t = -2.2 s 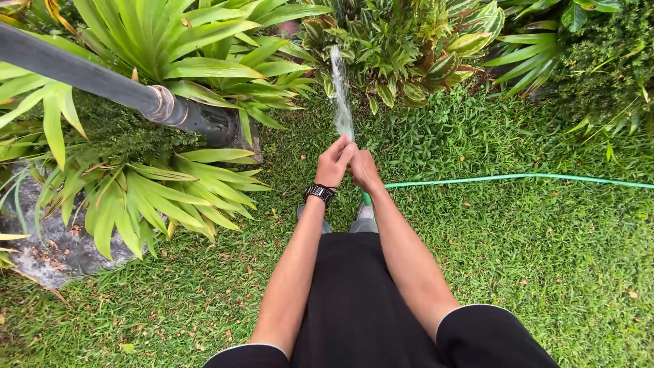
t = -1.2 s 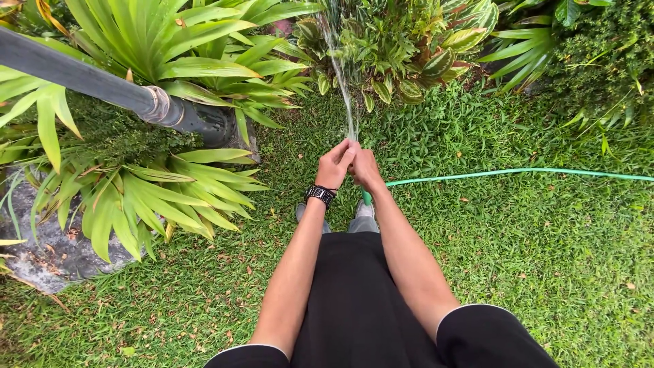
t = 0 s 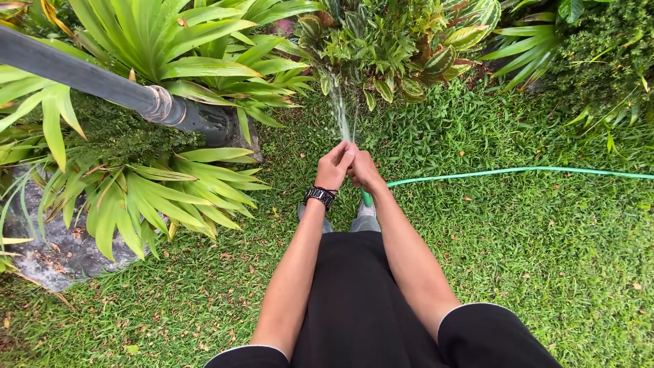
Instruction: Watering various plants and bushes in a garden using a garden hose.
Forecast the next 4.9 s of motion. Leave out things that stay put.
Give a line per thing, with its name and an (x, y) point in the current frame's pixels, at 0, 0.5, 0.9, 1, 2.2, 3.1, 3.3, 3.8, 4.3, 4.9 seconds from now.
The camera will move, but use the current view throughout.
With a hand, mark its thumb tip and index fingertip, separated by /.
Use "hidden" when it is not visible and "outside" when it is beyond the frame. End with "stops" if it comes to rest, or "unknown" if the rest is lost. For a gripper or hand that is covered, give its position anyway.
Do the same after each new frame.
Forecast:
green garden hose: (367, 197) (367, 197) (367, 199) (366, 200) (367, 202) (370, 205) (369, 205) (373, 200) (385, 200) (389, 200)
left hand: (351, 153)/(346, 141) (351, 154)/(347, 141) (352, 155)/(348, 142) (351, 156)/(347, 143) (351, 158)/(347, 146) (350, 158)/(346, 147) (350, 158)/(346, 147) (361, 159)/(358, 146) (379, 161)/(376, 147) (382, 160)/(379, 146)
right hand: (350, 142)/(354, 165) (355, 144)/(355, 162) (352, 145)/(353, 165) (351, 146)/(352, 167) (353, 148)/(354, 168) (351, 151)/(356, 173) (352, 150)/(354, 172) (369, 146)/(364, 164) (395, 147)/(389, 167) (401, 148)/(393, 165)

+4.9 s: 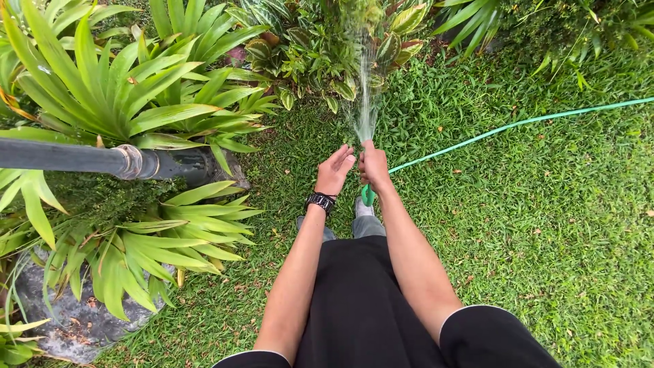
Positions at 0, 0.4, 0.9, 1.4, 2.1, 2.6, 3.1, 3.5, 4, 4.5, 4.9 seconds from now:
green garden hose: (368, 195) (372, 203) (362, 197) (383, 193) (401, 194) (395, 174) (375, 165) (406, 151) (405, 167) (401, 171) (388, 179)
left hand: (351, 159)/(346, 145) (354, 160)/(349, 146) (341, 157)/(338, 145) (353, 154)/(349, 141) (393, 155)/(386, 142) (371, 152)/(363, 140) (353, 140)/(346, 129) (379, 129)/(369, 109) (387, 130)/(386, 103) (388, 140)/(383, 112) (382, 142)/(371, 118)
right hand: (365, 142)/(362, 161) (365, 150)/(362, 167) (345, 144)/(347, 164) (378, 133)/(376, 151) (394, 140)/(388, 158) (386, 124)/(385, 141) (352, 125)/(357, 142) (398, 101)/(396, 116) (400, 118)/(399, 133) (391, 121)/(391, 138) (373, 129)/(372, 149)

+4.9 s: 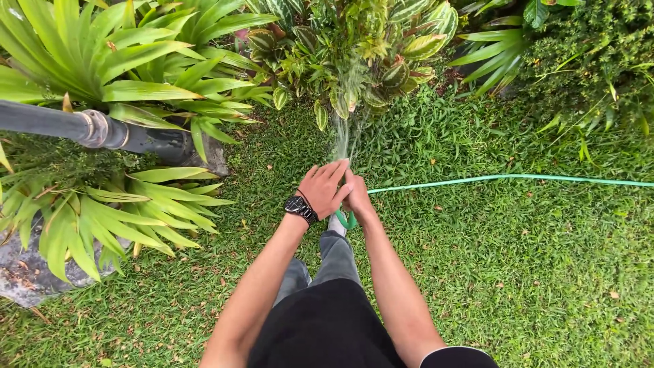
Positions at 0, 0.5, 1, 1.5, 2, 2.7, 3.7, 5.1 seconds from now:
green garden hose: (352, 221) (332, 214) (358, 216) (370, 228) (344, 214) (440, 231) (324, 215) (66, 341)
left hand: (349, 187)/(345, 159) (315, 182)/(303, 157) (359, 181)/(351, 155) (361, 195)/(353, 170) (307, 173)/(298, 153) (421, 176)/(418, 155) (289, 177)/(284, 161) (11, 318)/(25, 312)
right hand: (348, 166)/(343, 186) (311, 162)/(309, 180) (351, 167)/(351, 168) (376, 171)/(370, 188) (330, 156)/(331, 175) (486, 176)/(470, 189) (300, 166)/(305, 183) outside

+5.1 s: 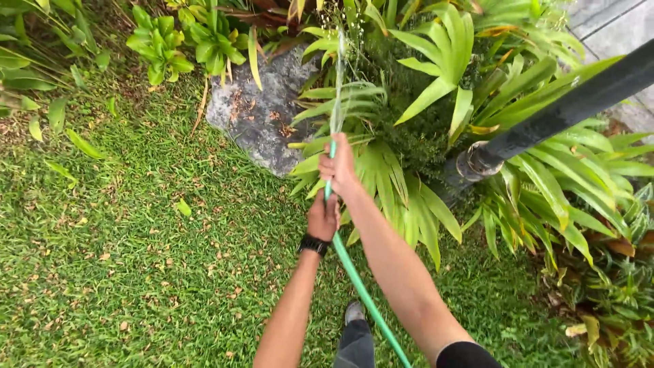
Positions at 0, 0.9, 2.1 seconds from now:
green garden hose: (345, 261) (414, 286) (478, 324)
left hand: (334, 196)/(335, 199) (388, 242)/(380, 224) (475, 277)/(463, 254)
right hand: (331, 135)/(326, 148) (396, 222)/(396, 237) (466, 255)/(455, 268)

